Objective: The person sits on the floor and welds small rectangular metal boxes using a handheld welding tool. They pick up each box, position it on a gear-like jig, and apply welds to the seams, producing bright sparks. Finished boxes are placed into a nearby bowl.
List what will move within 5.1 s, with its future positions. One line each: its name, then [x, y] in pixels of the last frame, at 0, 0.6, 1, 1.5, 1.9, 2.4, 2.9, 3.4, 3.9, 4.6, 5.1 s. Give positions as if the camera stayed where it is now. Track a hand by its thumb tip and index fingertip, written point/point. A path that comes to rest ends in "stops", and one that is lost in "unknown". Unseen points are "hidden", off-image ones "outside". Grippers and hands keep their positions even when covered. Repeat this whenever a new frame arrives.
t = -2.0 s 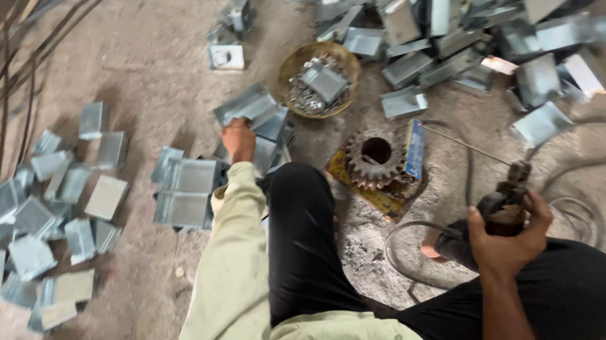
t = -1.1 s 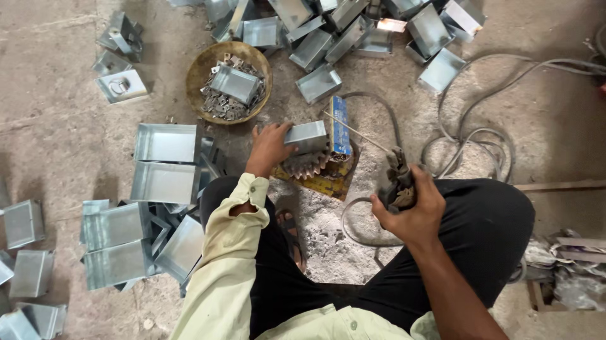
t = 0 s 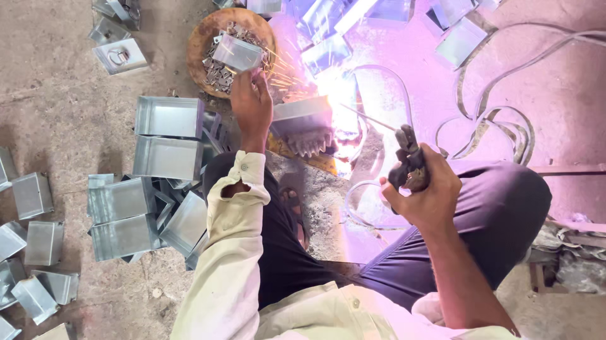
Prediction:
welding electrode holder with rod: [410, 164] [409, 166] [409, 165] [440, 149] [410, 161] [419, 165] [410, 162] [410, 162] [426, 160] [420, 162] [396, 161]
rectangular galvanized metal box: [301, 116] [301, 116] [301, 116] [301, 116] [301, 116] [301, 116] [301, 116] [301, 116] [301, 116] [292, 97] [287, 101]
left hand: [260, 75]/[257, 71] [259, 74]/[258, 74] [259, 74]/[258, 74] [263, 76]/[261, 75] [263, 76]/[260, 74] [263, 78]/[261, 76] [264, 76]/[260, 74] [264, 75]/[260, 72] [243, 76]/[235, 68] [290, 99]/[285, 94] [289, 102]/[291, 103]
right hand: [384, 177]/[412, 145] [384, 178]/[414, 144] [384, 176]/[413, 143] [421, 148]/[464, 130] [382, 173]/[419, 145] [388, 176]/[431, 148] [381, 176]/[420, 148] [383, 175]/[421, 148] [397, 170]/[442, 145] [390, 172]/[432, 145] [372, 174]/[407, 146]

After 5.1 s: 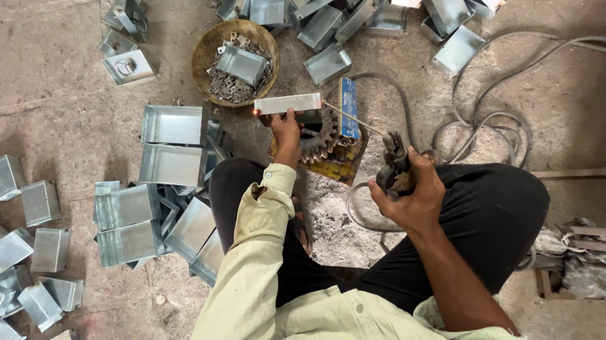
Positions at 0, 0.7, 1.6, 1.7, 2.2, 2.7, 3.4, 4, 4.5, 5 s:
welding electrode holder with rod: [396, 167] [393, 167] [395, 167] [396, 165] [407, 164] [425, 164] [411, 167] [408, 168] [403, 167] [401, 166]
rectangular galvanized metal box: [289, 108] hidden [289, 107] [289, 106] [289, 108] [299, 116] [302, 126] stops
left hand: [291, 109]/[293, 110] [290, 107]/[290, 115] [294, 107]/[293, 115] [295, 108]/[293, 115] [293, 109]/[293, 109] [308, 134]/[311, 129] [292, 110]/[293, 90] [222, 98]/[218, 81] stops
right hand: [372, 180]/[407, 152] [371, 176]/[401, 150] [371, 182]/[403, 154] [370, 180]/[403, 151] [380, 177]/[418, 150] [394, 172]/[436, 148] [382, 181]/[422, 154] [382, 183]/[420, 156] [380, 180]/[414, 155] [376, 179]/[411, 151]

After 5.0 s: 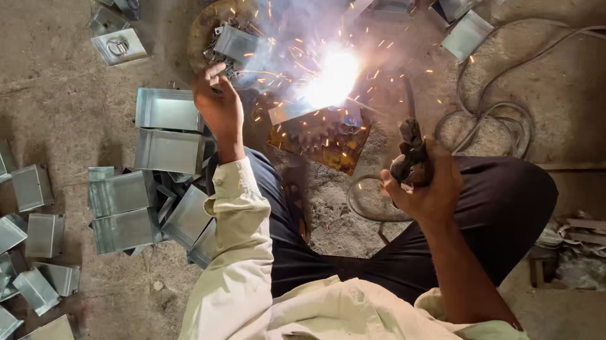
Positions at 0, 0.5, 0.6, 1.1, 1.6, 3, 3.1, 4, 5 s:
welding electrode holder with rod: [411, 157] [428, 158] [428, 160] [423, 153] [412, 158] [400, 155] [400, 154] [409, 148] [442, 138]
rectangular galvanized metal box: [303, 112] [303, 112] [303, 112] [296, 87] [292, 94] [294, 93] [294, 94] [284, 94] outside
left hand: [221, 78]/[221, 65] [271, 78]/[264, 69] [310, 100]/[294, 77] [295, 90]/[288, 85] [290, 92]/[283, 92] [291, 93]/[297, 95] [292, 93]/[295, 96] [306, 98]/[311, 100] [208, 184]/[197, 180]
right hand: [384, 170]/[423, 142] [395, 168]/[442, 143] [396, 169]/[443, 142] [392, 167]/[435, 137] [385, 171]/[425, 142] [375, 167]/[412, 137] [374, 170]/[411, 137] [382, 163]/[421, 135] [415, 157]/[443, 141]

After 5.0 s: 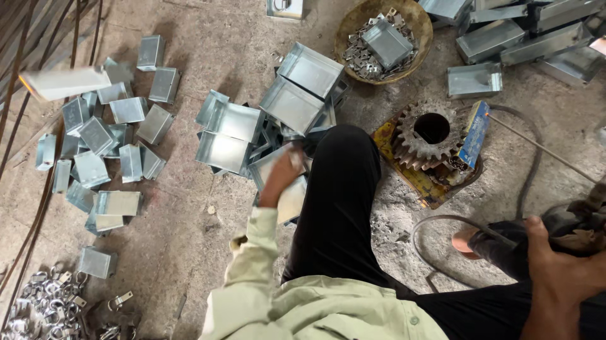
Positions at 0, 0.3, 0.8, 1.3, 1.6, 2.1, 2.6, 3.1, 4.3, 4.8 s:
welding electrode holder with rod: [580, 225] [574, 221] [569, 231] [583, 229] [575, 223] [565, 223] [565, 225] [560, 228] [552, 222] [556, 223]
rectangular galvanized metal box: [64, 83] [184, 99] stops
rectangular galvanized metal box: [290, 200] [283, 202] [319, 83] [439, 131] stops
left hand: [303, 153]/[295, 145] [300, 215]/[299, 212] [305, 117]/[304, 105] [440, 140]/[458, 116] [498, 142]/[506, 103] outside outside outside [408, 100]/[409, 89] [410, 100]/[412, 86]
right hand: [534, 228]/[580, 228] [529, 225]/[593, 225] [531, 225]/[602, 224] [539, 221]/outside [536, 215]/outside [526, 214]/[597, 216] [525, 216]/[592, 221] [519, 220]/[589, 223] [510, 219]/[580, 213] [514, 221]/[583, 213]

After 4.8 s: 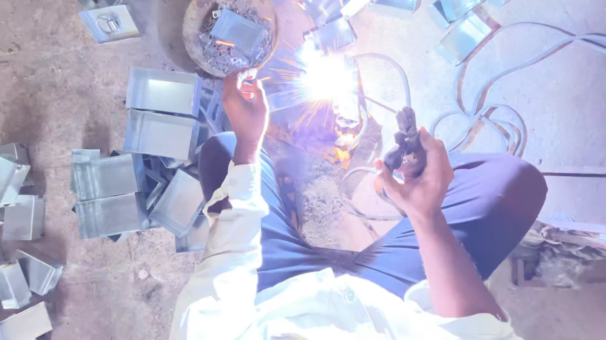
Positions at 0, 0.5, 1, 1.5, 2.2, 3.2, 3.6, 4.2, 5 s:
welding electrode holder with rod: [406, 148] [404, 150] [403, 150] [407, 147] [423, 145] [415, 151] [410, 152] [405, 146] [411, 150]
rectangular galvanized metal box: [301, 102] [301, 102] [301, 102] [301, 102] [301, 102] [291, 82] [295, 86] stops
left hand: [258, 83]/[251, 69] [254, 84]/[238, 66] [253, 85]/[241, 67] [251, 87]/[240, 66] [278, 85]/[267, 68] [291, 84]/[287, 80] [295, 88]/[294, 87] [297, 87]/[294, 90] [299, 85]/[298, 93]
right hand: [380, 160]/[418, 132] [377, 160]/[417, 133] [377, 160]/[415, 132] [379, 161]/[417, 131] [393, 154]/[439, 129] [386, 160]/[427, 132] stops

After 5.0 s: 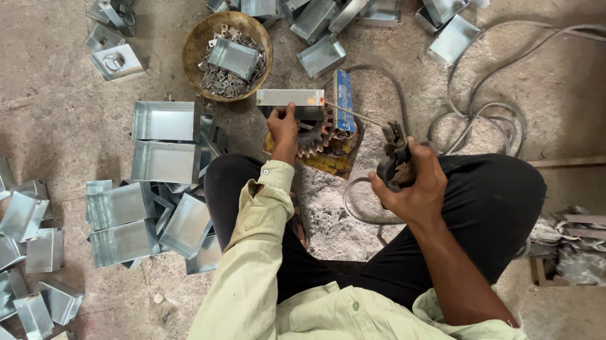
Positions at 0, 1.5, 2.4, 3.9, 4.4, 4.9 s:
welding electrode holder with rod: [398, 161] [412, 157] [408, 158] [399, 153] [394, 154] [394, 152]
rectangular galvanized metal box: [291, 103] [295, 105] [299, 111] hidden [298, 111] [298, 111]
left hand: [292, 103]/[293, 110] [295, 102]/[294, 103] [301, 102]/[307, 98] [281, 107]/[269, 84] [275, 103]/[267, 87] [274, 99]/[267, 84]
right hand: [372, 172]/[407, 143] [382, 168]/[425, 139] [381, 170]/[421, 141] [375, 167]/[412, 139] stops

